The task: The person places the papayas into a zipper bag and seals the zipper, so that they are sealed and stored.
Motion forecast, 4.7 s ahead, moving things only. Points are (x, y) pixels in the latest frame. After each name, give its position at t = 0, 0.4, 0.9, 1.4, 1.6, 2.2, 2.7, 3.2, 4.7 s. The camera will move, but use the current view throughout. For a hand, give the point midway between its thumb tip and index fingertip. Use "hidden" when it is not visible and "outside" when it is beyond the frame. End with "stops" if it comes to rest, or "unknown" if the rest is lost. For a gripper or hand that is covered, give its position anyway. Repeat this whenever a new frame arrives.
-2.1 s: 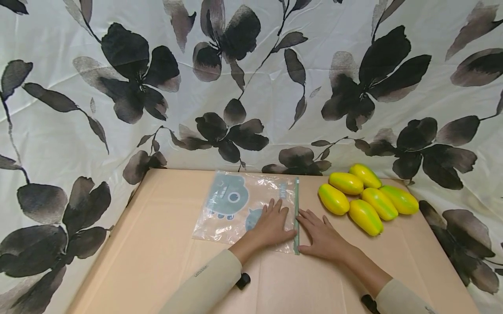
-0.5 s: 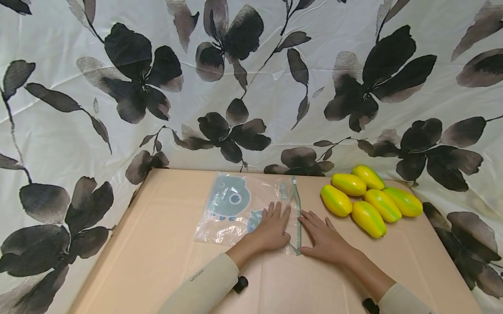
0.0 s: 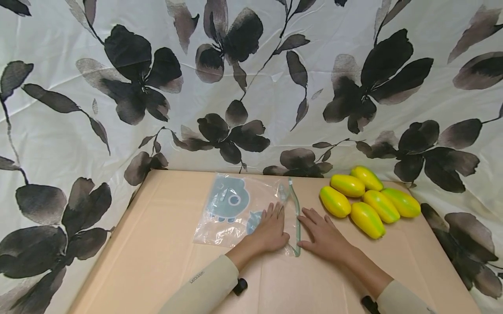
left hand: (283, 220) (285, 221) (290, 225) (292, 227) (291, 226) (287, 225) (286, 226) stops
right hand: (296, 231) (296, 221) stops

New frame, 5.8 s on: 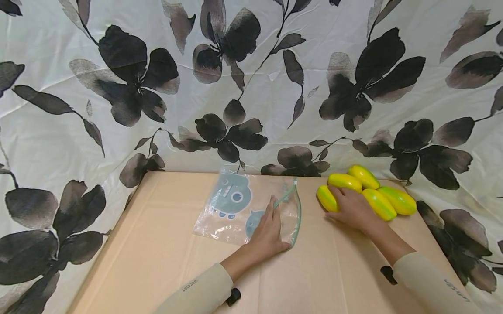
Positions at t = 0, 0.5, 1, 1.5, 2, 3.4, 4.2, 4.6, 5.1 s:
yellow-green papaya: (329, 199) (326, 199) (322, 200) (313, 206) (300, 208) (284, 202) (280, 199) stops
right hand: (326, 200) (325, 200) (322, 202) (316, 208) (304, 209) (294, 204) (303, 200) (336, 205) (359, 214)

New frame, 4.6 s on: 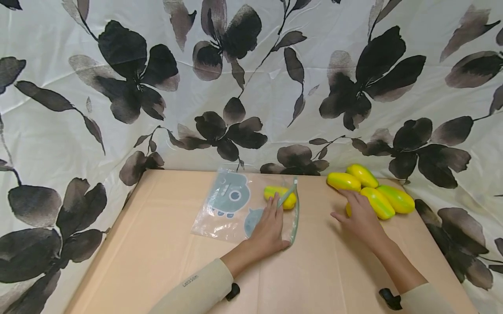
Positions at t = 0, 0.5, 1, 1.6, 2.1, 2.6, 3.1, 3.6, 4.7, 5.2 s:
yellow-green papaya: (350, 210) (359, 213) (357, 215) (353, 216) (343, 211) (326, 206) (317, 206) (307, 205) (292, 201) (283, 199)
right hand: (335, 203) (358, 212) (356, 216) (353, 217) (342, 211) (327, 208) (318, 207) (309, 206) (299, 203) (295, 203)

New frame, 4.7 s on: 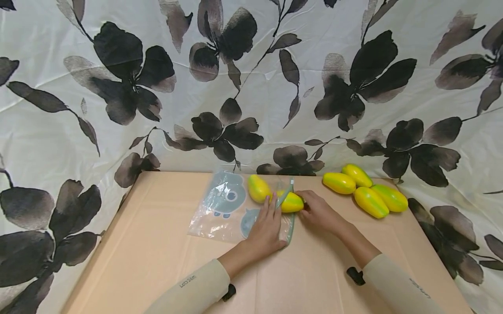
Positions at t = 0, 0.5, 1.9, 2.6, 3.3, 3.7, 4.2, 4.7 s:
yellow-green papaya: (288, 201) (282, 200) (271, 197) stops
yellow-green papaya: (339, 183) (339, 183) (339, 183) (337, 183) (335, 184) (333, 185) (329, 189) (322, 199)
right hand: (296, 203) (292, 203) (317, 193) (339, 182) (338, 186) (337, 187) (334, 191) (325, 200)

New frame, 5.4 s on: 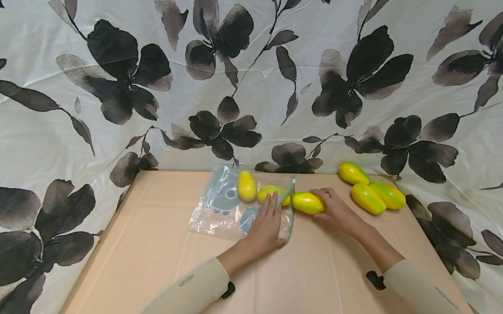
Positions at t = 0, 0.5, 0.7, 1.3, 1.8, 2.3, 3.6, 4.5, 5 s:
yellow-green papaya: (308, 203) (298, 203) (296, 203) (283, 201) (274, 194) (271, 189) stops
yellow-green papaya: (369, 198) (369, 198) (369, 198) (369, 198) (369, 198) (369, 198) (364, 195) (359, 198) (358, 196)
right hand: (311, 204) (302, 204) (300, 204) (294, 203) (290, 196) (291, 193) (361, 191) (354, 199) (354, 198)

